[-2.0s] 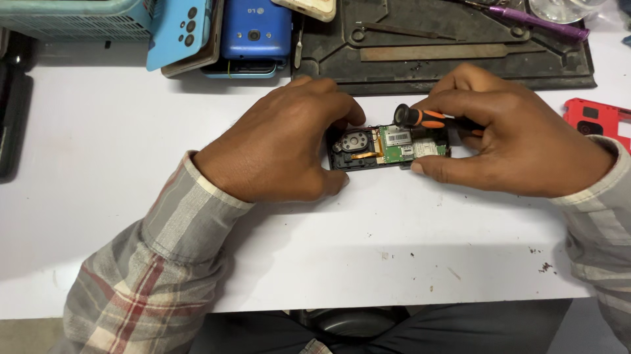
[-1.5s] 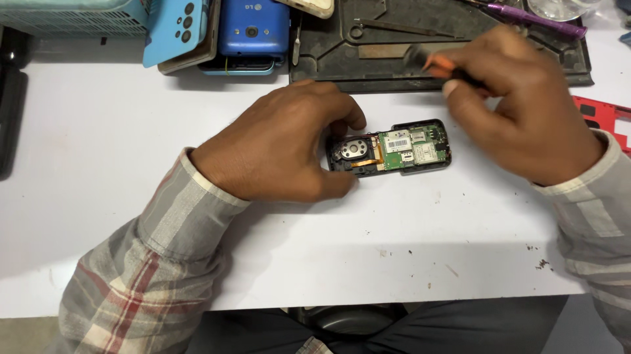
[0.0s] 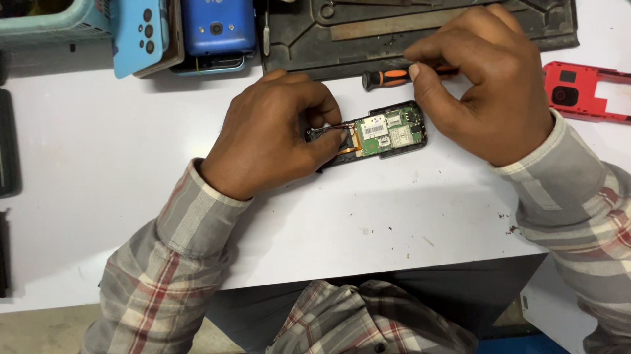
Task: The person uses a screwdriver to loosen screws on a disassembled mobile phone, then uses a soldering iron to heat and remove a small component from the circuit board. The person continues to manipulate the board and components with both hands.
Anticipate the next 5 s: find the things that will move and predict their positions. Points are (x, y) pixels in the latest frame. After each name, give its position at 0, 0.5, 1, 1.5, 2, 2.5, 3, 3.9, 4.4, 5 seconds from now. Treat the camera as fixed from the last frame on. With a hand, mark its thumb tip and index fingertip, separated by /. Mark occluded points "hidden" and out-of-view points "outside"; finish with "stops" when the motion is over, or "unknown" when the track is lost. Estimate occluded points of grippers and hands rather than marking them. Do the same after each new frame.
opened black phone with green circuit board: (369, 136) (351, 109) (350, 64) (358, 61) (433, 85) outside outside outside outside (426, 127)
orange and black screwdriver: (407, 75) (385, 44) outside outside stops
left hand: (334, 137)/(326, 122) (290, 111)/(299, 87) (309, 67)/(306, 39) (341, 85)/(336, 44) (413, 114)/(426, 58) (608, 162)/outside outside outside outside (415, 162)/(419, 101)
right hand: (427, 71)/(421, 63) (404, 37)/(400, 34) outside (378, 91)/(368, 17) (449, 122)/(462, 41) outside outside outside outside outside

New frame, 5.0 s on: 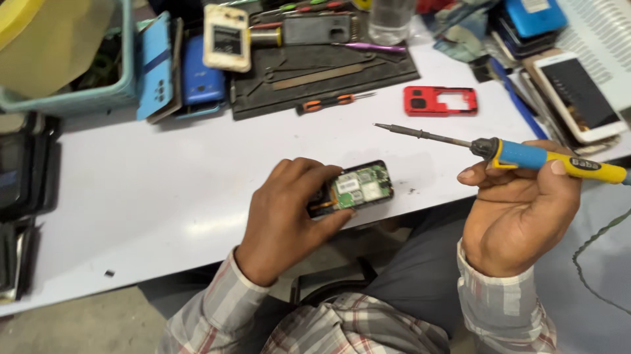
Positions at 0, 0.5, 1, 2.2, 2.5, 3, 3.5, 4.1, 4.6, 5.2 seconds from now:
opened black phone with green circuit board: (349, 190) (310, 179) (300, 187) (302, 191) (302, 192) (306, 197) (309, 199) (321, 186) (326, 182) (335, 193)
blue and yellow soldering iron: (503, 152) (458, 147) (425, 149) (426, 159) (427, 165) (431, 175) (395, 204) (411, 197) (401, 200) (412, 213)
left hand: (345, 216)/(337, 172) (310, 204)/(299, 167) (301, 212)/(290, 176) (267, 219)/(264, 188) (269, 213)/(265, 190) (276, 192)/(276, 185) (285, 190)/(284, 186) (298, 186)/(296, 185) (301, 185)/(302, 182) (310, 193)/(312, 188)
right hand: (558, 170)/(522, 159) (508, 147)/(475, 152) (454, 159)/(449, 152) (444, 179)/(439, 162) (441, 184)/(439, 163) (441, 189)/(444, 163) (410, 211)/(416, 194) (424, 205)/(423, 184) (409, 214)/(422, 187) (421, 222)/(431, 197)

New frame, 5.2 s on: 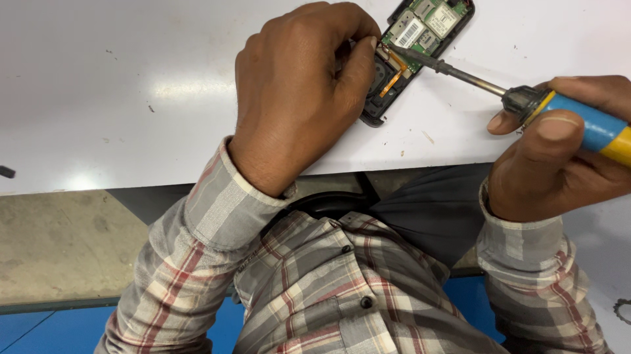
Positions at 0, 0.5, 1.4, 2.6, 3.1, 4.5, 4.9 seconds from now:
blue and yellow soldering iron: (550, 109) (554, 114) (573, 116) (554, 114) (547, 114) (542, 110) (531, 109)
left hand: (367, 42)/(371, 35) (369, 40)/(378, 36) (369, 41)/(378, 43) (368, 34)/(376, 41) (365, 31)/(373, 38) (362, 28)/(367, 36) (362, 38)/(356, 35)
right hand: (544, 127)/(561, 90) (554, 133)/(566, 92) (574, 134)/(572, 97) (556, 130)/(568, 92) (559, 128)/(568, 90) (557, 127)/(563, 86) (546, 129)/(554, 89)

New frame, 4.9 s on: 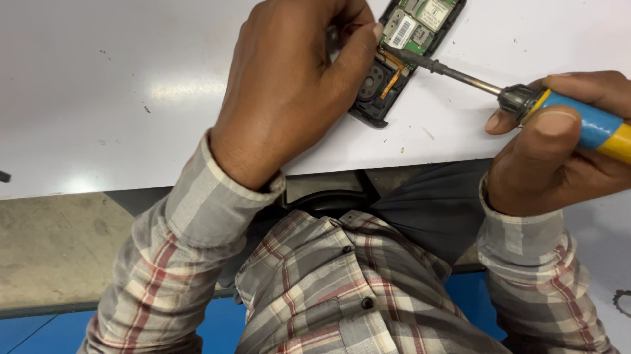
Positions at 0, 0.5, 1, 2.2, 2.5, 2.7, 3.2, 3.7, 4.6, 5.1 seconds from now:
opened black phone with green circuit board: (404, 47) (401, 67) (399, 68) (398, 63) (398, 63) (398, 63) (405, 57) (409, 56) (407, 47) (407, 39)
blue and yellow soldering iron: (546, 106) (537, 124) (534, 126) (569, 127) (558, 124) (561, 123) (569, 143) (575, 150) (591, 153) (587, 144)
small round component with red wires: hidden (349, 37) (345, 41) hidden hidden outside outside stops
left hand: (366, 32)/(359, 29) (373, 58)/(375, 55) (374, 56)/(380, 50) (355, 28)/(378, 40) outside/(311, 27) (290, 16)/(264, 2) (383, 142)/(327, 22) (381, 134)/(337, 38) (378, 127)/(334, 32) (375, 119)/(334, 20)
right hand: (564, 127)/(570, 85) (559, 148)/(562, 102) (554, 152)/(558, 105) (573, 155)/(562, 107) (567, 150)/(562, 103) (577, 150)/(570, 102) (586, 162)/(581, 115) (583, 173)/(578, 126) (610, 166)/(551, 151) (583, 165)/(575, 126)

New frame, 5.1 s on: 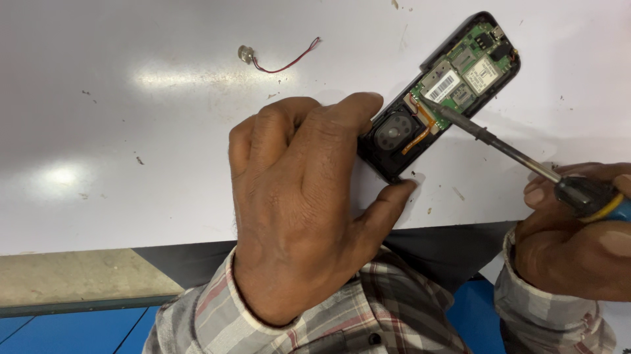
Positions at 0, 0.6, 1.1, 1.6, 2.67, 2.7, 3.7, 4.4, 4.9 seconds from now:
opened black phone with green circuit board: (440, 97) (441, 93) (442, 94) (444, 96) (443, 94) (442, 94) (432, 90) (433, 87) (439, 86)
blue and yellow soldering iron: (611, 206) (611, 202) (622, 203) (616, 196) (630, 153) outside outside outside outside
left hand: (405, 188)/(375, 98) (410, 186)/(375, 94) (410, 185)/(378, 94) (412, 188)/(380, 100) (413, 182)/(386, 94) (414, 182)/(387, 94) (404, 176)/(380, 94) (406, 171)/(378, 87) (411, 172)/(384, 81)
right hand: (609, 231)/(598, 183) (614, 226)/(601, 179) outside/(584, 186) (626, 217)/(606, 169) outside/(610, 210) outside/(620, 218) outside outside outside

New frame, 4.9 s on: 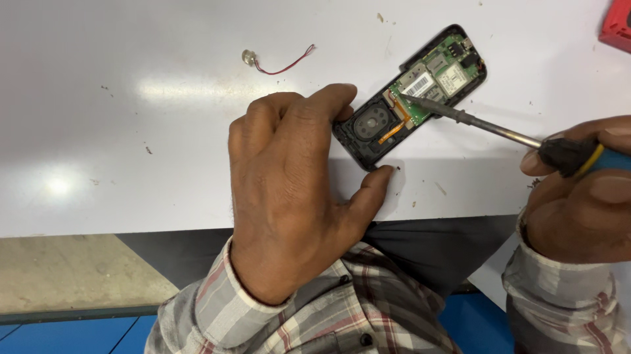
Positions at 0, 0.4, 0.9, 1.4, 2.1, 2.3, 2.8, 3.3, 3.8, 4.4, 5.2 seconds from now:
opened black phone with green circuit board: (411, 97) (412, 96) (411, 97) (411, 95) (415, 106) (416, 114) (414, 114) (414, 109) (409, 100) stops
blue and yellow soldering iron: (595, 160) (594, 160) (593, 162) (606, 157) (603, 20) (623, 44) (624, 38) (622, 94) (602, 160) (594, 163) (600, 163)
left hand: (383, 175)/(351, 90) (384, 172)/(350, 89) (383, 173)/(351, 91) (384, 170)/(350, 88) (377, 172)/(357, 93) (371, 174)/(359, 95) stops
right hand: (626, 159)/(598, 141) (615, 168)/(595, 145) (607, 169)/(589, 146) (614, 168)/(587, 148) outside/(596, 102) outside/(590, 96) outside/(581, 100) outside/(578, 123) (623, 164)/(596, 135) (621, 170)/(591, 137) (621, 166)/(566, 151)

